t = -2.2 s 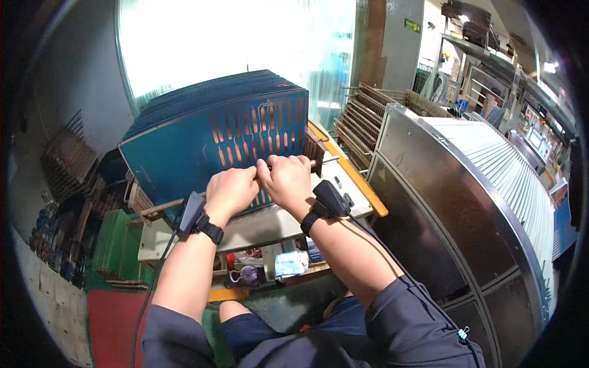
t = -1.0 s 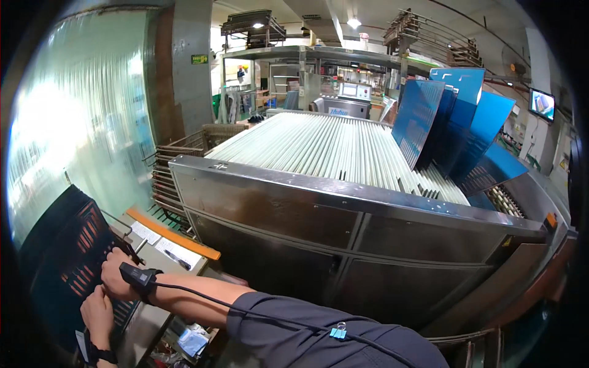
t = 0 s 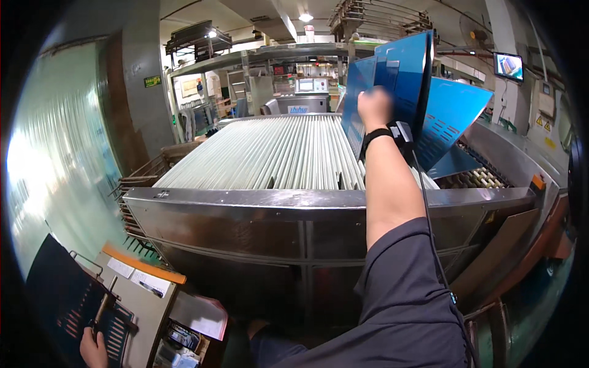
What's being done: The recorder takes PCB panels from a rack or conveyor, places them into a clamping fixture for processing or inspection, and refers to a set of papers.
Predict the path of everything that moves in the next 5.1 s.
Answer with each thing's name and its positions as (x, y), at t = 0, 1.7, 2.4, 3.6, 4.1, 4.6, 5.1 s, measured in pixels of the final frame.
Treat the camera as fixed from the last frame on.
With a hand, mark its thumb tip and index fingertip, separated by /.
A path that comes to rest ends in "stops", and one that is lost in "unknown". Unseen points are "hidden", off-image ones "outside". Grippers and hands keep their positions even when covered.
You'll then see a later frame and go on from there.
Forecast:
bunch of large blue PCB panels: (394, 99) hidden hidden hidden hidden hidden (55, 309)
right hand: (365, 93)/(373, 91) (53, 169)/(39, 145) (18, 191)/(22, 195) (48, 221)/(48, 223) unknown

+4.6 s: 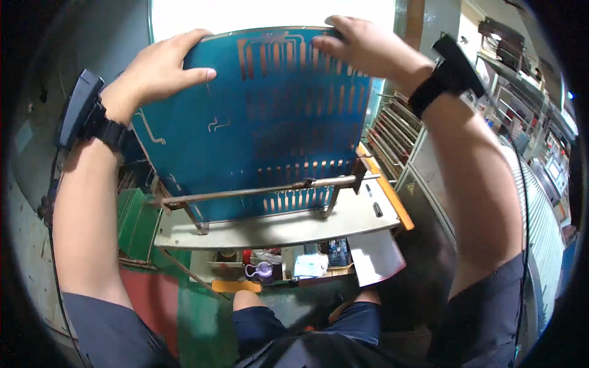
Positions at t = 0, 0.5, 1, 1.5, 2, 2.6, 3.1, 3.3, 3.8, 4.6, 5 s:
bunch of large blue PCB panels: (258, 120) (262, 123) (260, 132) (254, 134) (261, 133) (263, 163) (256, 155) stops
left hand: (207, 70)/(207, 35) (260, 63)/(254, 23) (274, 73)/(261, 30) (262, 79)/(257, 32) (277, 78)/(266, 29) (271, 128)/(275, 91) (292, 199)/(290, 178) (305, 197)/(299, 176) (305, 187)/(295, 183) (292, 185)/(286, 181) (295, 187)/(284, 181)
right hand: (320, 39)/(331, 25) (290, 172)/(303, 183) (299, 170)/(308, 170) (295, 163)/(307, 161) (319, 40)/(337, 35) (308, 120)/(315, 89) (306, 121)/(316, 93) (306, 123)/(315, 89) (314, 170)/(325, 167) (305, 176)/(311, 173) (311, 185)/(313, 171)

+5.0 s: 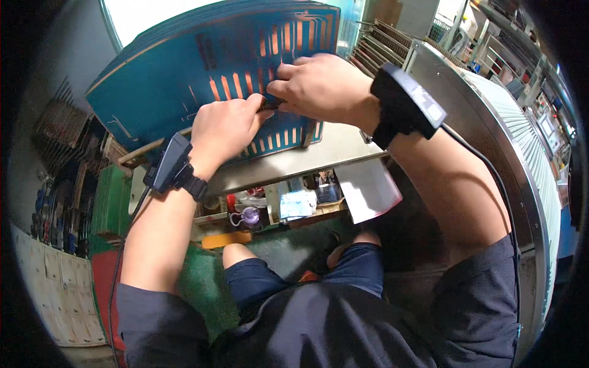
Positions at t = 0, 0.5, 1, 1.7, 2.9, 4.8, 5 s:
left hand: (265, 113)/(252, 108) (256, 113)/(253, 108) (259, 112)/(246, 111) (334, 279)/(354, 264) (401, 358)/(419, 340) (381, 102)/(399, 124) (421, 133)/(433, 145)
right hand: (284, 106)/(284, 90) (267, 101)/(286, 101) (268, 100)/(290, 108) (476, 90)/(476, 86) (476, 85)/(478, 86) (470, 98)/(474, 91) (479, 93)/(488, 83)

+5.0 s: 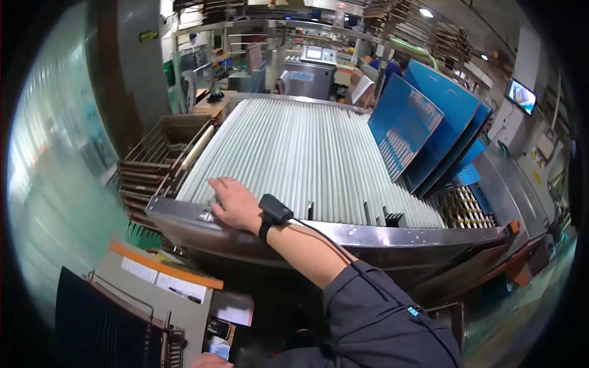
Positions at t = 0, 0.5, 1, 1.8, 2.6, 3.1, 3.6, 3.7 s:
small blue PCB panel: (403, 126) (403, 126) (416, 104) (534, 211) (519, 222) hidden hidden hidden
left hand: outside/(229, 366) (304, 243)/(306, 233) (321, 234)/(319, 220) (311, 233)/(311, 214) (296, 227)/(290, 211) (302, 230)/(295, 212) (313, 228)/(305, 211) (314, 228)/(307, 210)
right hand: (215, 204)/(215, 178) (417, 135)/(435, 129) (440, 112)/(432, 119) (541, 239)/(540, 235) (523, 238)/(518, 239) unknown

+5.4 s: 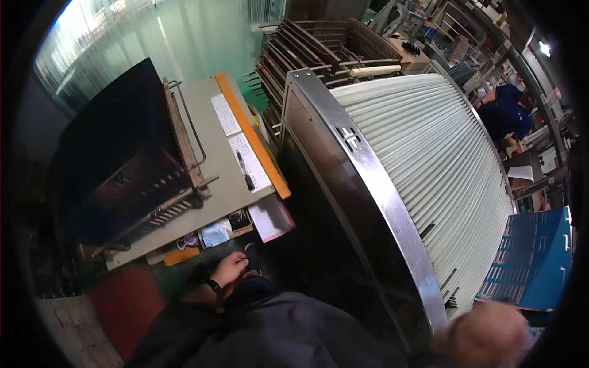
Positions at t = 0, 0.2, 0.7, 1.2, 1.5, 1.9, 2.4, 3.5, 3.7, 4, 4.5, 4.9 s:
sheaf of white and pink papers: (271, 218) (271, 218) (273, 224) (296, 258) (310, 269) (412, 229) (359, 203) (353, 209) (357, 210) (354, 211) (345, 211) (349, 210)
bunch of large blue PCB panels: (526, 259) (526, 259) (526, 259) (526, 259) (526, 259) (526, 259) (526, 259) (533, 245) (537, 233) (535, 236) (527, 254) (528, 245)
left hand: (246, 261)/(244, 257) (233, 261)/(231, 256) (197, 282)/(199, 278) (241, 270)/(239, 264) (266, 288)/(267, 279) (324, 247)/(329, 243) (330, 219)/(331, 215) (320, 225)/(319, 221) (327, 223)/(325, 221) (323, 225)/(324, 224) (317, 227)/(318, 220) (320, 228)/(322, 218)
right hand: (470, 367)/(453, 359) (304, 252)/(306, 236) (288, 221)/(291, 214) (331, 286)/(327, 278) (363, 313)/(357, 295) (409, 309)/(408, 295) (483, 308)/(505, 294) (538, 272)/(552, 277) (542, 264)/(554, 269) (541, 266)/(552, 275) (542, 282)/(541, 286) (540, 272)/(541, 274)

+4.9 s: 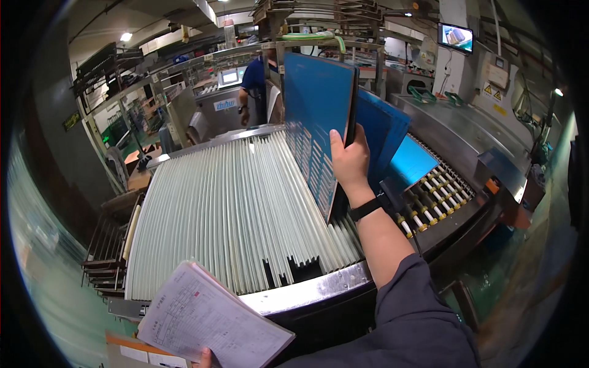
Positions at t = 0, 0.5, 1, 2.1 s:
sheaf of white and pink papers: (212, 318) (199, 337) (199, 335) (132, 344)
bunch of large blue PCB panels: (320, 131) (334, 129) (367, 134) (148, 185)
left hand: (207, 349)/(206, 341) (198, 364)/(199, 358) (196, 361)/(191, 352) (144, 367)/(147, 345)
right hand: (337, 129)/(345, 124) (354, 120)/(357, 130) (417, 125)/(415, 139) (300, 188)/(297, 155)

